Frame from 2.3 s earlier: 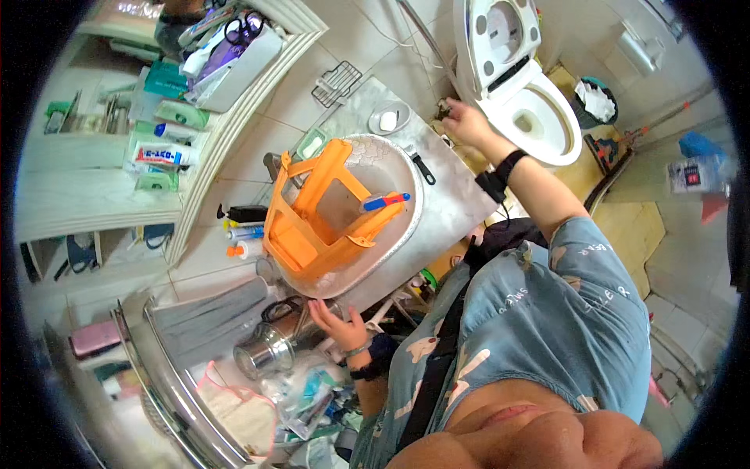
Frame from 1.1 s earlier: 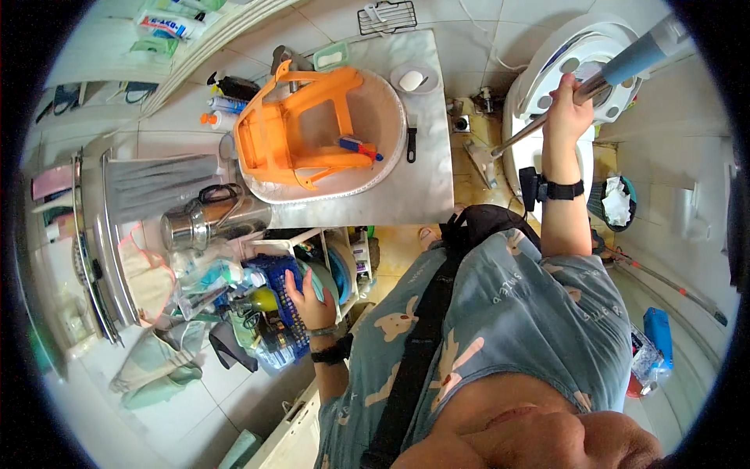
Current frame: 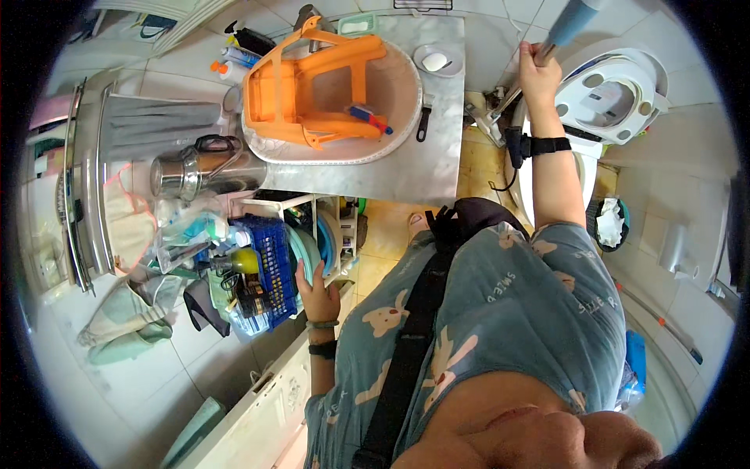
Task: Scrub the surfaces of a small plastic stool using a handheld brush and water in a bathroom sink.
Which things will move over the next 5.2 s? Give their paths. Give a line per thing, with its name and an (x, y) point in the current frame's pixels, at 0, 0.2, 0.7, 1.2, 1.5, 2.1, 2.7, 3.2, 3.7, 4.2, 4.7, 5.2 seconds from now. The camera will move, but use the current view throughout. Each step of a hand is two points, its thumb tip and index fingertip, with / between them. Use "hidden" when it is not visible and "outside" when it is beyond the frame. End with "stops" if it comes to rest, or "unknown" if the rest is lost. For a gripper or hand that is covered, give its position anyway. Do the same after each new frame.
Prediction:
orange plastic stool: (307, 91) (307, 91) (307, 91) (307, 91) (307, 91) (307, 91) (307, 91) (307, 91) (307, 91) (306, 93) (311, 96) (329, 103)
blue and red scrub brush: (369, 118) (369, 118) (369, 118) (369, 118) (369, 118) (369, 118) (369, 118) (369, 118) (363, 116) (363, 115) (333, 115) (330, 113)
metal-handled mop with blue grip: (519, 89) (538, 92) (577, 154) (602, 352) (588, 378) (617, 321) (561, 270) stops
left hand: (328, 283)/(321, 260) (329, 280)/(321, 258) (319, 262)/(315, 241) (325, 210)/(329, 188) (334, 199)/(340, 177) (333, 239)/(333, 214) (334, 259)/(328, 236) (284, 220)/(272, 199) (283, 166)/(266, 130) (292, 144)/(285, 120) (295, 142)/(289, 127) (311, 150)/(305, 138)
right hand: (518, 42)/(525, 48) (549, 51)/(551, 59) (618, 119)/(604, 128) (640, 311)/(624, 306) (630, 350)/(624, 341) (659, 324)/(648, 328) (640, 267)/(637, 268) (549, 185)/(551, 175) (399, 129)/(397, 109) (387, 125)/(387, 118) (359, 120)/(364, 119) (368, 115)/(364, 111)

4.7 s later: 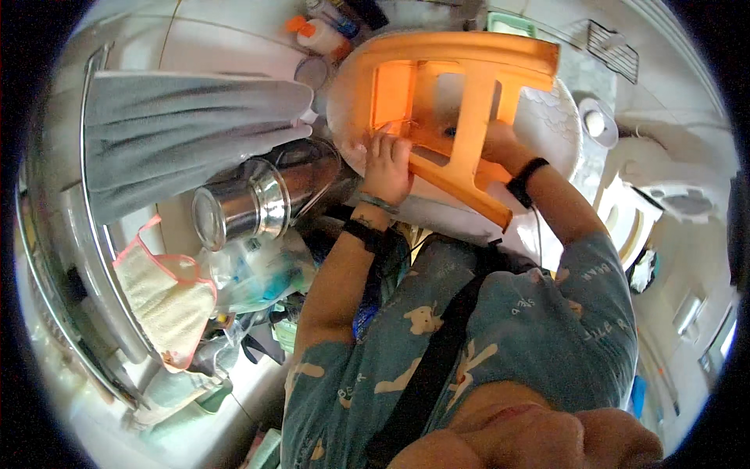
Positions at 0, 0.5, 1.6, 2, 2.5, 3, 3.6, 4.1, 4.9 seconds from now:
orange plastic stool: (443, 108) (460, 122) (493, 134) (473, 123) (436, 112) (437, 104) (451, 99) (460, 103) (447, 135)
blue and red scrub brush: (455, 132) (462, 138) (529, 199) (526, 199) (508, 173) (533, 177) (573, 150) (549, 147) (537, 188)
small gray scouring pad: hidden hidden (503, 176) (503, 176) (503, 176) (482, 146) (451, 107) (474, 112) (474, 112)
left hand: (405, 161)/(405, 143) (422, 172)/(420, 158) (454, 102)/(484, 47) (419, 156)/(405, 122) (357, 158)/(349, 127) (337, 132)/(311, 113) (466, 110)/(458, 104) (422, 126)/(404, 84) (375, 187)/(356, 165)
right hand: (469, 137)/(472, 135) (489, 140)/(482, 131) (535, 204)/(536, 194) (519, 201)/(528, 195) (514, 176)/(517, 175) (532, 175)/(534, 177) (553, 148)/(555, 150) (538, 152)/(546, 149) (506, 203)/(516, 181)

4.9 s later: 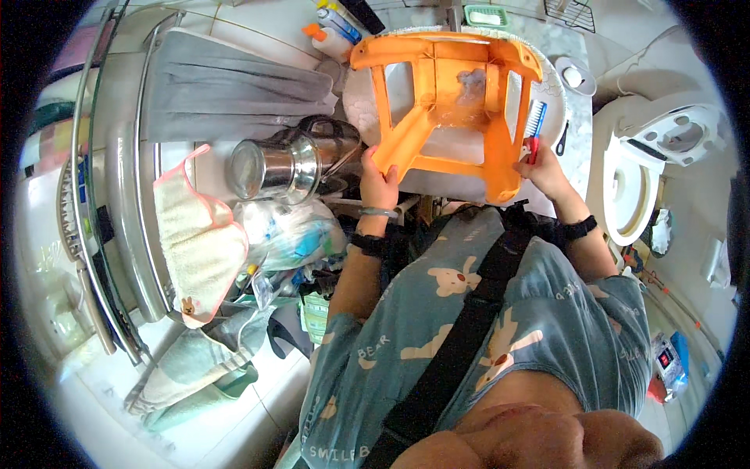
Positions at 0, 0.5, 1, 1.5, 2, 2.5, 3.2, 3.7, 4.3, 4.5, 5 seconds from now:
orange plastic stool: (451, 100) (461, 104) (461, 104) (461, 102) (467, 97) (465, 95) (458, 96) (467, 95) (464, 96) stops
blue and red scrub brush: (536, 129) (537, 139) (485, 63) (477, 102) (474, 111) (485, 107) (473, 102) (477, 104) (462, 72) (464, 85) (459, 90)
small gray scouring pad: (471, 87) (471, 87) (473, 77) (455, 110) (460, 109) (464, 111) (465, 117) (463, 116) (451, 93) (459, 100) (452, 101)
left hand: (395, 164)/(375, 145) (422, 174)/(400, 150) (437, 179)/(413, 157) (434, 172)/(418, 158) (443, 178)/(422, 158) (437, 175)/(420, 157) (434, 180)/(418, 160) (442, 169)/(432, 155) (441, 178)/(424, 154) (440, 178)/(422, 152) (435, 179)/(420, 153)
right hand: (515, 162)/(520, 141) (545, 157)/(549, 150) (475, 69)/(487, 71) (484, 109)/(487, 107) (486, 112)/(481, 105) (491, 108)/(491, 103) (471, 101)/(483, 102) (479, 116)/(474, 101) (473, 75)/(471, 62) (479, 80)/(463, 75) (460, 87)/(457, 77)

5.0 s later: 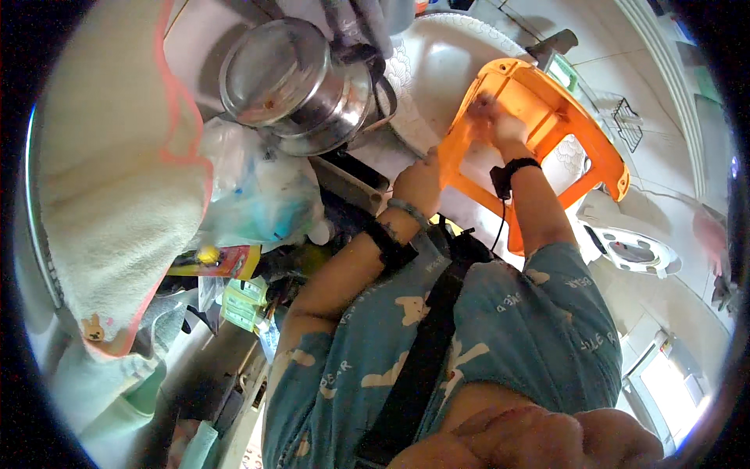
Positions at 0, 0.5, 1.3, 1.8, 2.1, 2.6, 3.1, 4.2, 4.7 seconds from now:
orange plastic stool: (527, 135) (530, 146) (529, 140) (521, 137) (525, 139) (527, 135) (526, 131) (554, 131) (565, 133)
blue and red scrub brush: (486, 108) (505, 119) (500, 105) (517, 94) (530, 70) (503, 84) (502, 101) (487, 83) (510, 100)
small gray scouring pad: (477, 115) (486, 125) (470, 118) (486, 106) (488, 95) (491, 78) hidden hidden (464, 88)
left hand: (431, 183)/(430, 149) (443, 180)/(435, 155) (445, 191)/(435, 155) (434, 190)/(423, 148) (440, 193)/(431, 155) (438, 190)/(430, 151) (458, 187)/(439, 143) (476, 132)/(495, 84) (474, 95)/(465, 79)
right hand: (491, 107)/(491, 96) (510, 124)/(511, 115) (492, 113)/(496, 117) (504, 99)/(510, 101) (525, 81)/(531, 77) (503, 90)/(507, 79) (500, 111)/(506, 109) (484, 98)/(488, 87) (499, 119)/(495, 103)

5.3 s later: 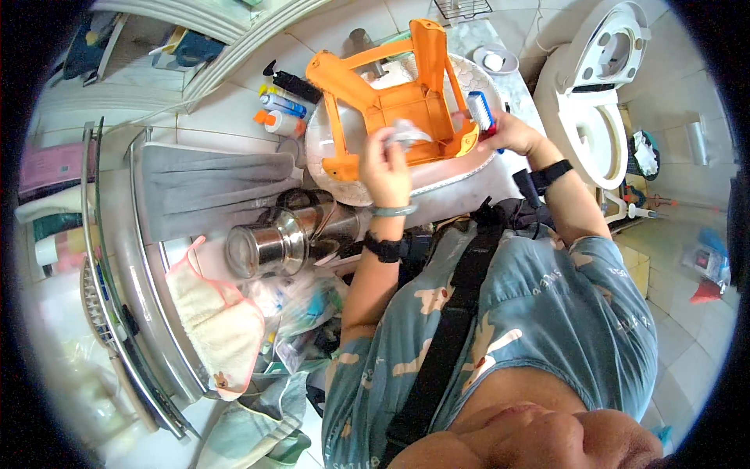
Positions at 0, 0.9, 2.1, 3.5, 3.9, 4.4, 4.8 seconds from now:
orange plastic stool: (393, 103) (367, 114) (383, 111) (368, 124) (354, 132) (352, 114) (356, 118)
blue and red scrub brush: (483, 116) (427, 116) (447, 63) (390, 68) (356, 107) (401, 121) (405, 140)
small gray scouring pad: (405, 132) (398, 142) hidden hidden hidden (386, 135) (385, 154)
left hand: (399, 140)/(393, 129) (399, 157)/(392, 148) (416, 167)/(415, 148) (288, 178)/(293, 162) (348, 104)/(343, 95) (390, 152)/(386, 142) (380, 162)/(377, 164)
right hand: (480, 144)/(464, 117) (417, 140)/(417, 130) (428, 75)/(432, 70) (372, 107)/(381, 67) (359, 141)/(369, 109) (389, 142)/(392, 124) (399, 164)/(399, 147)

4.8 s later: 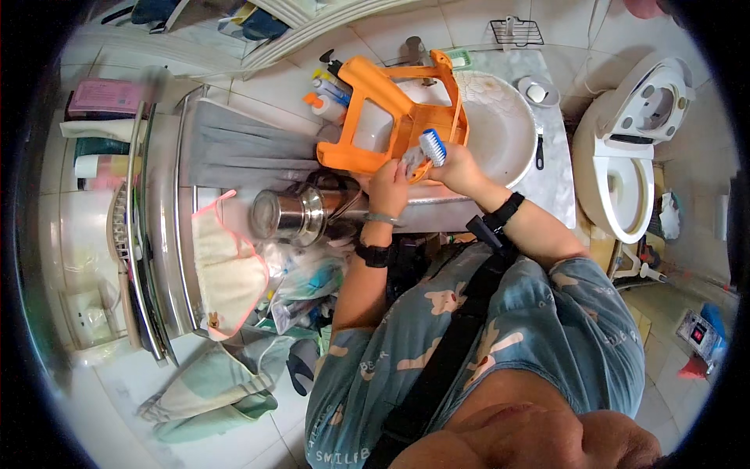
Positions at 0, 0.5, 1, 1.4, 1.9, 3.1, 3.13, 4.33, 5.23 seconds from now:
orange plastic stool: (393, 120) (399, 125) (395, 120) (379, 118) (379, 121) (379, 117) (381, 118) (440, 132) (441, 118)
blue and red scrub brush: (434, 149) (486, 70) (473, 104) (452, 110) (445, 111) (452, 115) (458, 114) (510, 119) (426, 145)
small gray scouring pad: (412, 158) hidden hidden hidden hidden (412, 96) (412, 96) (357, 139) hidden
left hand: (406, 165)/(404, 166) (392, 191)/(401, 178) (352, 174)/(355, 151) (440, 133)/(438, 107) (433, 140)/(424, 122) (421, 131)/(419, 109) (414, 130)/(411, 107) (367, 138)/(361, 129) (427, 146)/(427, 137)
right hand: (424, 170)/(427, 154) (458, 93)/(468, 68) (453, 125)/(453, 112) (437, 128)/(437, 116) (435, 131)/(434, 117) (441, 131)/(437, 117) (441, 130)/(438, 116) (503, 123)/(518, 109) (434, 147)/(432, 130)

